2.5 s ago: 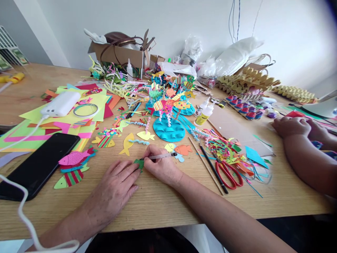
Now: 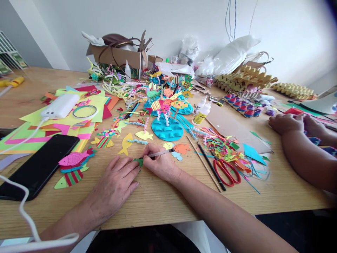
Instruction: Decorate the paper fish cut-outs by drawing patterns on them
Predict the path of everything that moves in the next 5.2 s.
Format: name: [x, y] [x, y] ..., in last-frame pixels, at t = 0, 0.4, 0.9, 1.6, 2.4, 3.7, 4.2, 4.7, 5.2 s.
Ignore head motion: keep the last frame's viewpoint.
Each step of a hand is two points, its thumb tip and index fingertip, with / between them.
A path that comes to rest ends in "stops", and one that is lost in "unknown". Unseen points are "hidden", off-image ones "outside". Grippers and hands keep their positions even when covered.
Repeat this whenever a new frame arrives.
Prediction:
clear pen with black cap: [158, 153] [160, 153] [159, 153] [161, 150] [160, 152] [160, 151] [159, 151] [160, 149] [163, 148]
left hand: [137, 177]/[142, 169] [137, 178]/[142, 170] [137, 178]/[141, 169] [137, 179]/[141, 170] [137, 178]/[142, 169] [136, 178]/[142, 170] [136, 179]/[143, 170] [137, 178]/[142, 168] [122, 186]/[127, 171]
right hand: [146, 159]/[145, 159] [146, 159]/[146, 159] [147, 158]/[147, 158] [148, 158]/[148, 157] [148, 159]/[147, 159] [148, 158]/[148, 158] [148, 158]/[148, 157] [148, 157]/[148, 157] [153, 152]/[151, 151]

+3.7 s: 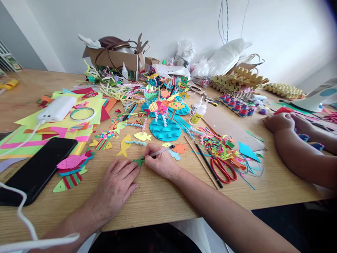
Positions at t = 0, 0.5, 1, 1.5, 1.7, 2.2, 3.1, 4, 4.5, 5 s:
clear pen with black cap: [158, 152] [158, 152] [158, 150] [161, 148] [162, 148] [160, 158] [157, 164] stops
left hand: [135, 179]/[142, 171] [136, 180]/[142, 170] [137, 179]/[141, 169] [121, 187]/[126, 172] [124, 190]/[129, 176] [130, 184]/[136, 174] [132, 186]/[140, 172] stops
right hand: [147, 159]/[147, 159] [147, 158]/[147, 158] [147, 157]/[147, 158] [151, 153]/[150, 152] [152, 153]/[149, 152] [147, 162]/[145, 163] [144, 165]/[142, 166] [146, 165]/[144, 166] stops

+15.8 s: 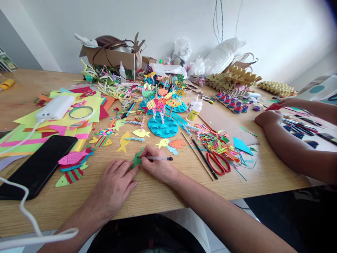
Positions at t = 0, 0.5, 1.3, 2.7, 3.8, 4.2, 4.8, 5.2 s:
clear pen with black cap: [156, 158] [160, 153] stops

